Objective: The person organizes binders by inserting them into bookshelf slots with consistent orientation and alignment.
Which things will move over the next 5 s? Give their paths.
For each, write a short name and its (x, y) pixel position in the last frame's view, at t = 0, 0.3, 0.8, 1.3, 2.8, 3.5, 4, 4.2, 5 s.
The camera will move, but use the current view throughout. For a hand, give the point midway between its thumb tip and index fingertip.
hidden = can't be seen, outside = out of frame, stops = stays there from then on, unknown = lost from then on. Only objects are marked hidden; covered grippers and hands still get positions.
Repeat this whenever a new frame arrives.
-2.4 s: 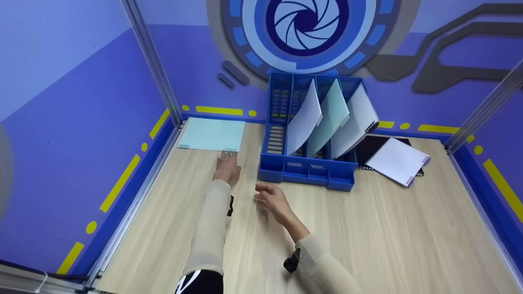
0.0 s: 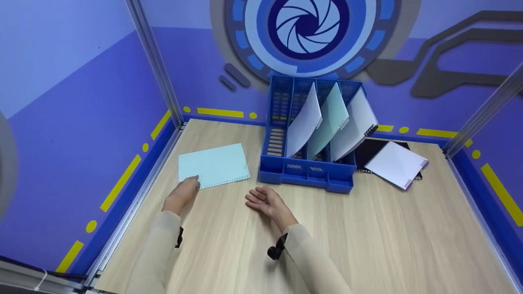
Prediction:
mint green spiral notebook: hidden (216, 169) (219, 176) (219, 179) (227, 174) (261, 158) (290, 148) (303, 144) (331, 141)
right hand: (260, 192) (262, 191) (261, 190) (257, 193) (248, 187) (278, 177) (305, 172) (316, 169) (344, 168)

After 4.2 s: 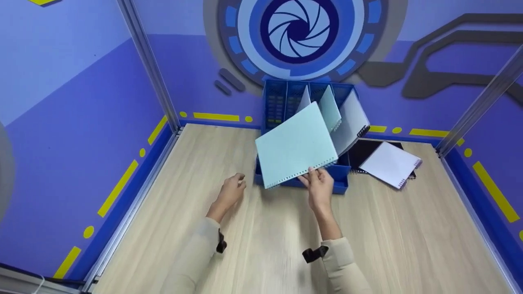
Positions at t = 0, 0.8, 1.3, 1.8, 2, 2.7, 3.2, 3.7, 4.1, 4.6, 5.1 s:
mint green spiral notebook: (297, 145) (324, 142) (329, 128) (319, 118) (310, 121) (308, 122) (299, 127) (298, 127) (300, 126) stops
left hand: (248, 181) (258, 175) stops
right hand: (310, 170) (337, 168) (339, 153) (324, 147) (317, 146) (313, 145) (303, 149) (304, 145) (309, 143) (308, 138) (309, 137)

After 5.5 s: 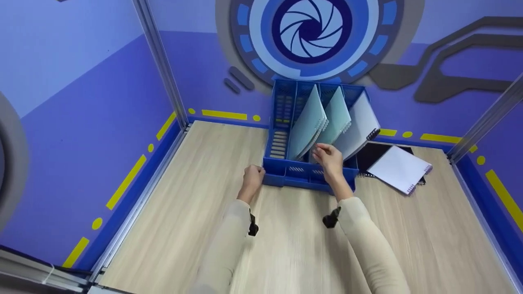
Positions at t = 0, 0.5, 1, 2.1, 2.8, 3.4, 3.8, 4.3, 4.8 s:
left hand: (264, 176) (263, 176) (270, 171) (369, 205) (385, 203) (388, 199) (388, 198) (389, 200) (386, 196)
right hand: (320, 150) (339, 175) (383, 201) (425, 212) (414, 197) (405, 192) (401, 192) (401, 188) (393, 189)

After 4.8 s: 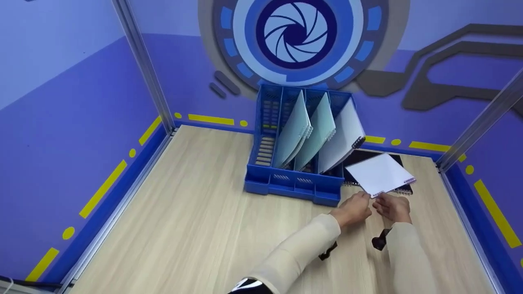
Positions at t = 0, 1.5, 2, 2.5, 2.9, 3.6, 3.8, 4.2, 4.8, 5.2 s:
small lavender spiral notebook: (380, 175) (381, 183) (387, 189) (393, 189) (399, 178) (404, 176) (400, 174) (393, 176) (370, 176) (343, 175)
left hand: (372, 206) (371, 209) (372, 211) (369, 209) (369, 202) (343, 192) (324, 189) (274, 173) (252, 175) (251, 175)
right hand: (379, 199) (389, 201) (394, 200) (400, 198) (405, 190) (409, 195) (405, 195) (400, 195) (378, 193) (350, 192)

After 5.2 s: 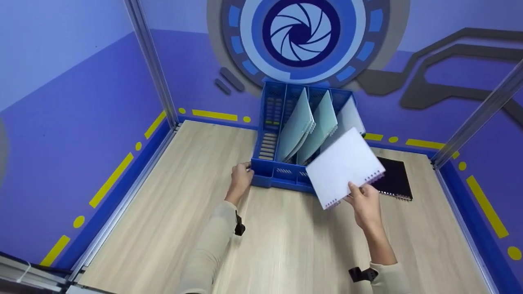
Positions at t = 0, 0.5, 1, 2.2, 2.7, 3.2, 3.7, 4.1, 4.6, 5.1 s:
small lavender spiral notebook: (345, 168) (317, 160) (301, 143) (275, 129) (274, 128) (270, 129) (269, 128) (272, 130) (275, 125) (272, 125)
right hand: (351, 184) (323, 177) (305, 167) (276, 148) (278, 147) (270, 146) (269, 146) (272, 145) (276, 142) (272, 140)

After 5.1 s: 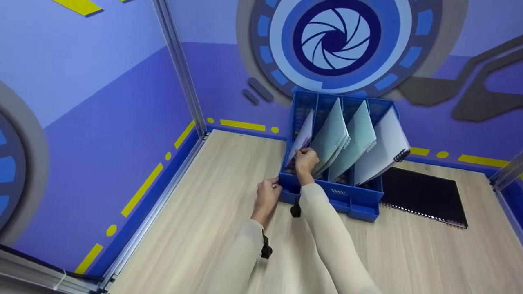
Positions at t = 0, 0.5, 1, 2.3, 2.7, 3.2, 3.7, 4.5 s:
left hand: (283, 184) (282, 184) (282, 184) (349, 226) (377, 244) (404, 231) (403, 216) (397, 223)
right hand: (301, 153) (302, 154) (339, 183) (423, 255) (432, 263) (435, 265) (434, 261) (429, 251)

